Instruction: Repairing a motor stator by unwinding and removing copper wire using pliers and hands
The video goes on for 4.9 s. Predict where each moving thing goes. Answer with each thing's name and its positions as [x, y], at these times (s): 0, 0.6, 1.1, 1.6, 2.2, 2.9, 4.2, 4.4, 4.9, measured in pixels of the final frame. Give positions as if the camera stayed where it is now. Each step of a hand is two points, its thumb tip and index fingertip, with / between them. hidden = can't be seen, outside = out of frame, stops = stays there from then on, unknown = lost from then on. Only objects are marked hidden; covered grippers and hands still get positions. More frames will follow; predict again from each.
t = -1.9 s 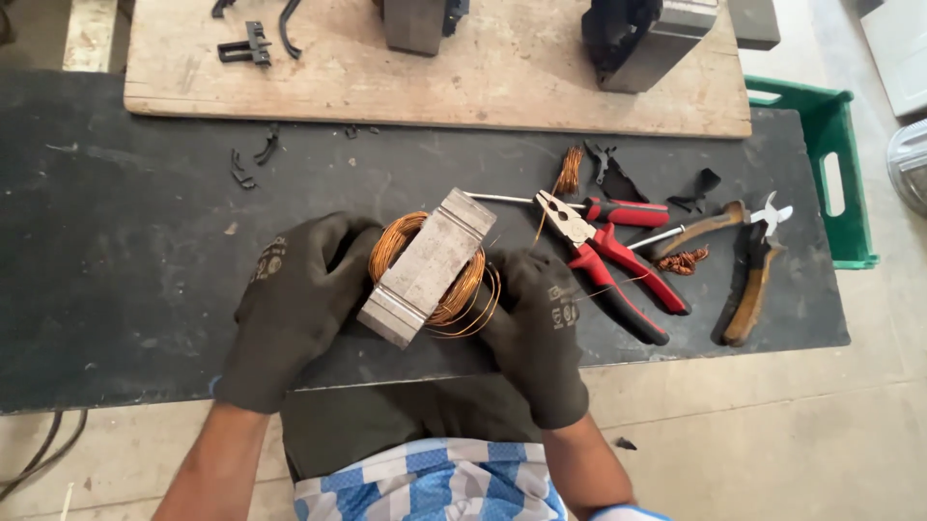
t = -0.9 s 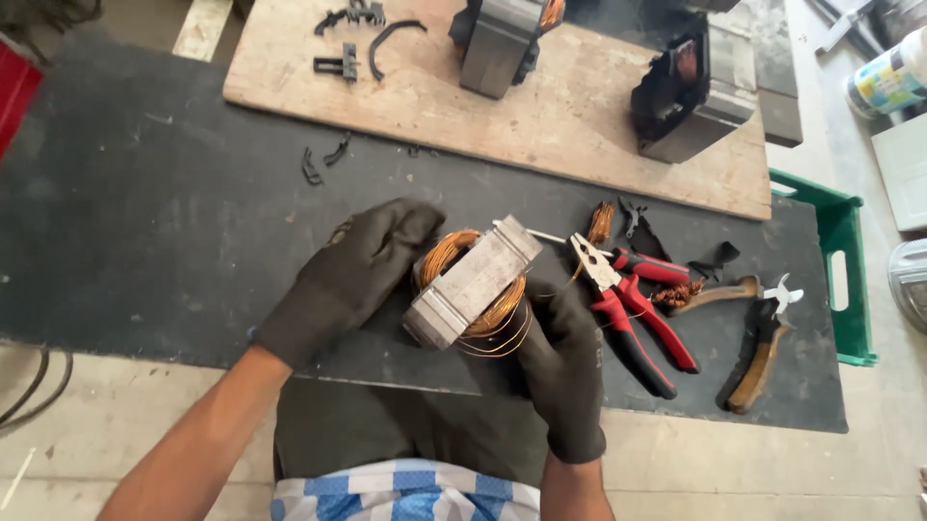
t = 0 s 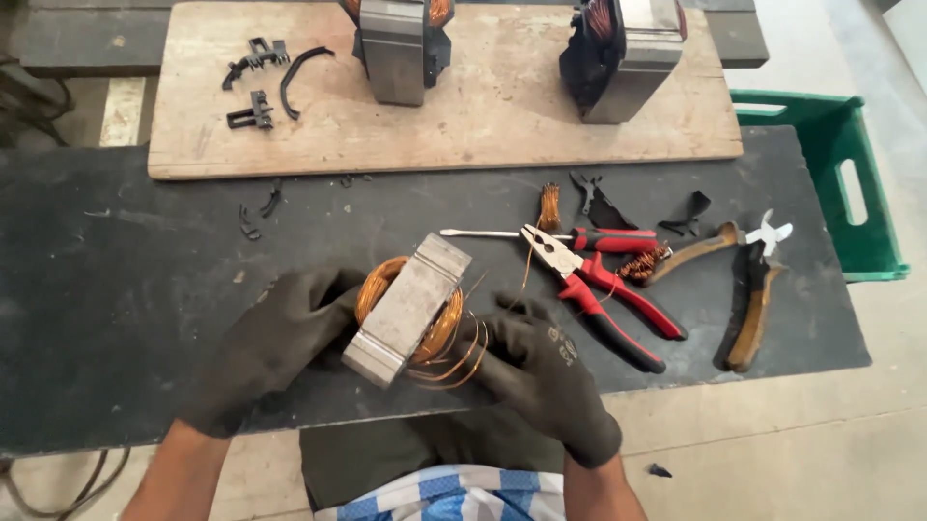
left hand: [366, 301]/[373, 302] [376, 262]/[383, 262] [351, 299]/[364, 285] [385, 274]/[389, 264] [375, 309]/[370, 296] [382, 288]/[379, 296] [362, 310]/[365, 245] [363, 297]/[353, 241] [394, 300]/[399, 267]
right hand: [464, 350]/[457, 346] [472, 328]/[465, 311] [449, 344]/[449, 331] [444, 335]/[460, 318] [447, 379]/[456, 317] [445, 382]/[452, 330] [447, 382]/[456, 343] [448, 381]/[456, 360] [465, 353]/[476, 331]

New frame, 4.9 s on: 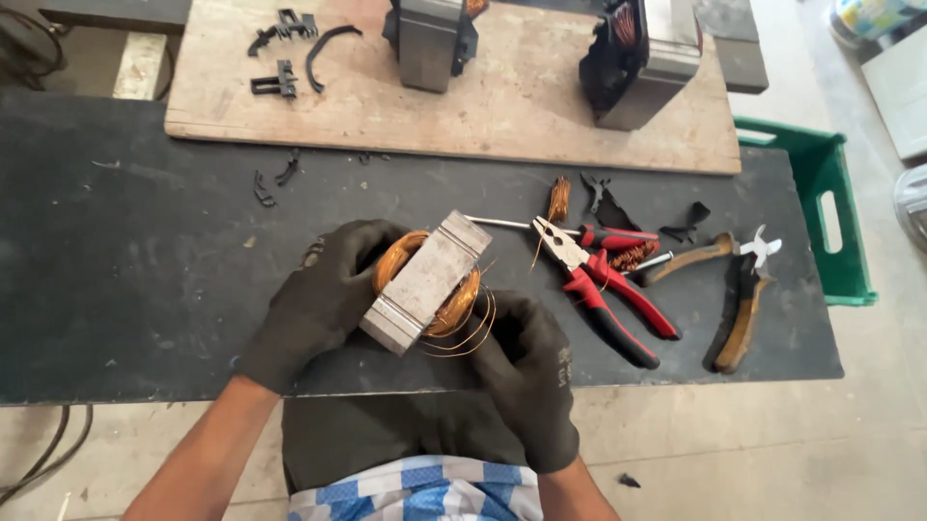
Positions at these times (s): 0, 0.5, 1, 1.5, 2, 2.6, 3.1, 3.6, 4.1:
left hand: [403, 268]/[407, 239] [421, 261]/[428, 236] [383, 270]/[382, 273] [381, 265]/[380, 267] [389, 244]/[392, 235] [394, 263]/[401, 240] [377, 269]/[385, 262] [375, 254]/[364, 259] [370, 241]/[374, 248]
right hand: [469, 328]/[480, 307] [467, 305]/[481, 291] [464, 288]/[466, 287] [470, 303]/[458, 275] [486, 304]/[497, 271] [466, 312]/[470, 313] [449, 301]/[462, 282] [450, 318]/[450, 272] [463, 304]/[471, 280]

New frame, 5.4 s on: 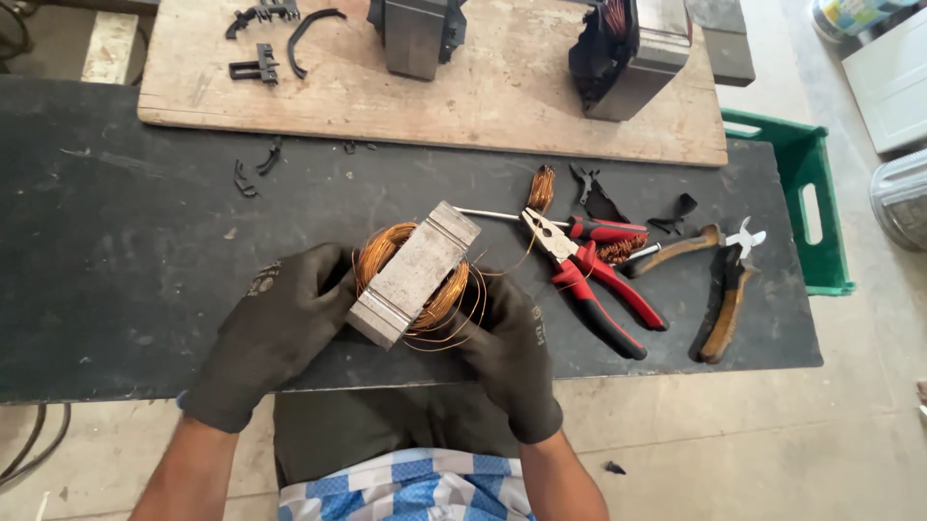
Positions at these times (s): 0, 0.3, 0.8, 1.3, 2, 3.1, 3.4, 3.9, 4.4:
left hand: [359, 271]/[366, 287] [370, 258]/[363, 282] [357, 235]/[362, 245] [384, 249]/[384, 239] [361, 277]/[354, 303] [404, 360]/[362, 260] [417, 344]/[350, 257] [409, 344]/[347, 249] [346, 289]/[358, 264]
right hand: [431, 306]/[445, 286] [442, 300]/[453, 296] [433, 314]/[462, 275] [463, 303]/[465, 286] [439, 338]/[440, 349] [446, 325]/[430, 303] [476, 351]/[476, 309] [438, 350]/[422, 327] [423, 351]/[414, 336]

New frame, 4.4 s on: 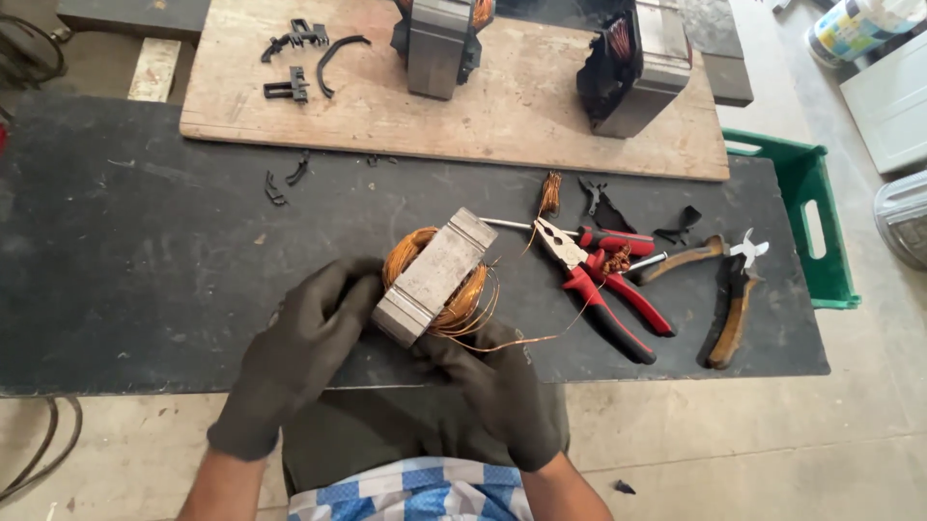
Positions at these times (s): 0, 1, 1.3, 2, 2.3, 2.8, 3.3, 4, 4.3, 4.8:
steel stator with copper winding: [436, 276] [424, 289] [429, 286] [424, 285] [424, 289] stops
loose loops of copper wire: [471, 314] [460, 326] [466, 324] stops
left hand: [367, 290]/[378, 269] [381, 252]/[364, 310] [409, 236]/[397, 255] [402, 256]/[393, 257] [406, 266]/[408, 259] [400, 277]/[400, 277] [385, 282]/[372, 329] [380, 263]/[404, 262] [391, 285]/[402, 243] [413, 269]/[409, 269]
right hand: [437, 353]/[428, 339] [450, 347]/[455, 326] [466, 305]/[470, 297] [460, 300]/[462, 289] [465, 297]/[463, 291] [470, 304]/[471, 295] [466, 309]/[469, 296] [483, 298]/[479, 282] [470, 318]/[474, 297] [457, 309]/[468, 291]

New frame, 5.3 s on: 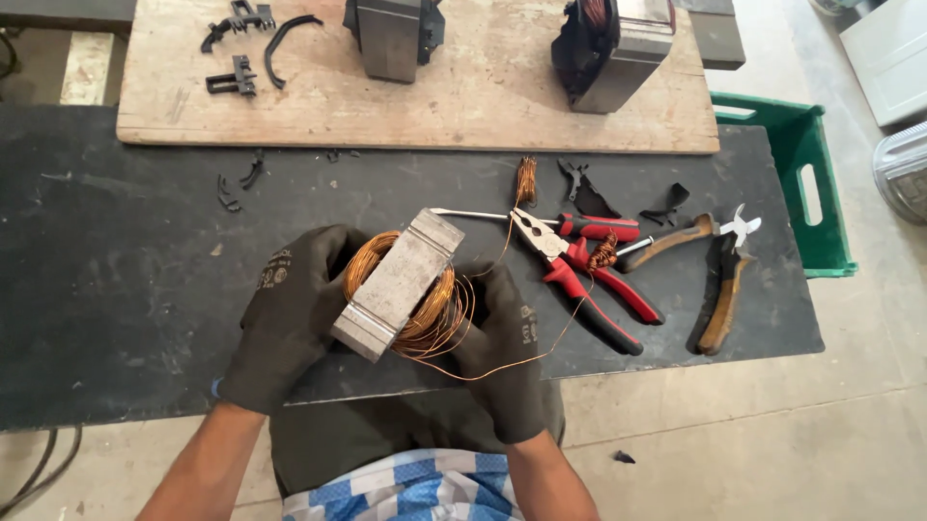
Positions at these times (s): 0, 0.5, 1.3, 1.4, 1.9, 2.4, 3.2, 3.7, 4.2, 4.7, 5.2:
steel stator with copper winding: [398, 284] [401, 287] [401, 283] [399, 279] [393, 285] [387, 286] [401, 282] [402, 274] [402, 280] [407, 280] [412, 267]
left hand: [376, 259]/[380, 255] [385, 255]/[381, 263] [339, 291]/[351, 270] [352, 278]/[352, 257] [391, 262]/[385, 234] [371, 266]/[354, 282] [340, 255]/[363, 225] [345, 261]/[375, 222] [372, 255]/[380, 224] [354, 273]/[361, 274] [389, 241]/[402, 223]
right hand: [433, 302]/[449, 273] [424, 316]/[443, 289] [412, 328]/[424, 307] [416, 326]/[429, 305] [430, 304]/[447, 269] [423, 313]/[429, 291] [434, 315]/[449, 273] [453, 293]/[454, 267] [452, 283]/[458, 260] [423, 321]/[430, 296] [452, 279]/[447, 268]

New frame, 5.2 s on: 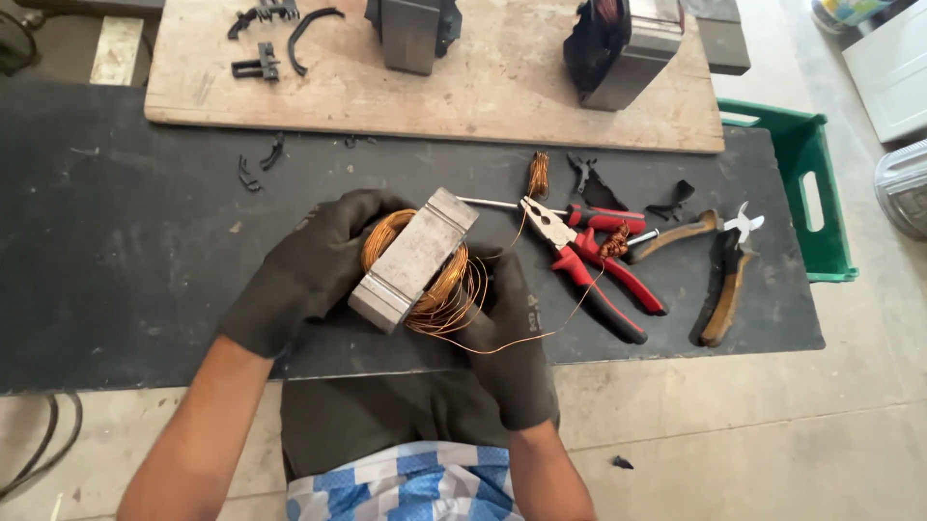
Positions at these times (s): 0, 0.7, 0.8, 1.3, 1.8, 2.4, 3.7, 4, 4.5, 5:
steel stator with copper winding: [414, 259] [403, 272] [405, 269] [411, 269] [401, 273] [394, 273] [401, 274] stops
loose loops of copper wire: [453, 298] [443, 310] [444, 306] [450, 307] [441, 308] [438, 314] [471, 335] [548, 329] [572, 345] [614, 360]
small oblong copper wire bundle: [539, 174] [539, 174] [539, 174] [539, 174] [539, 174] [539, 174] [519, 185] [559, 185] [589, 193] [663, 229]
small twisted copper wire bundle: [614, 242] [614, 242] [614, 242] [614, 242] [614, 242] [614, 242] [624, 268] [632, 262] [642, 261] [653, 267]
left hand: [392, 233]/[405, 217] [353, 271]/[348, 288] [353, 261]/[351, 286] [371, 247]/[376, 239] [346, 207]/[367, 203] [349, 264]/[376, 235] [380, 280]/[381, 263] [366, 263]/[380, 246] [532, 441]/[500, 354] [620, 393]/[590, 356]
right hand: [453, 271]/[449, 261] [426, 296]/[421, 300] [421, 296]/[422, 297] [442, 297]/[442, 290] [458, 276]/[440, 279] [471, 305]/[445, 273] [492, 309]/[483, 279] [574, 299]/[560, 277] [603, 320]/[585, 306] [635, 349]/[619, 322]

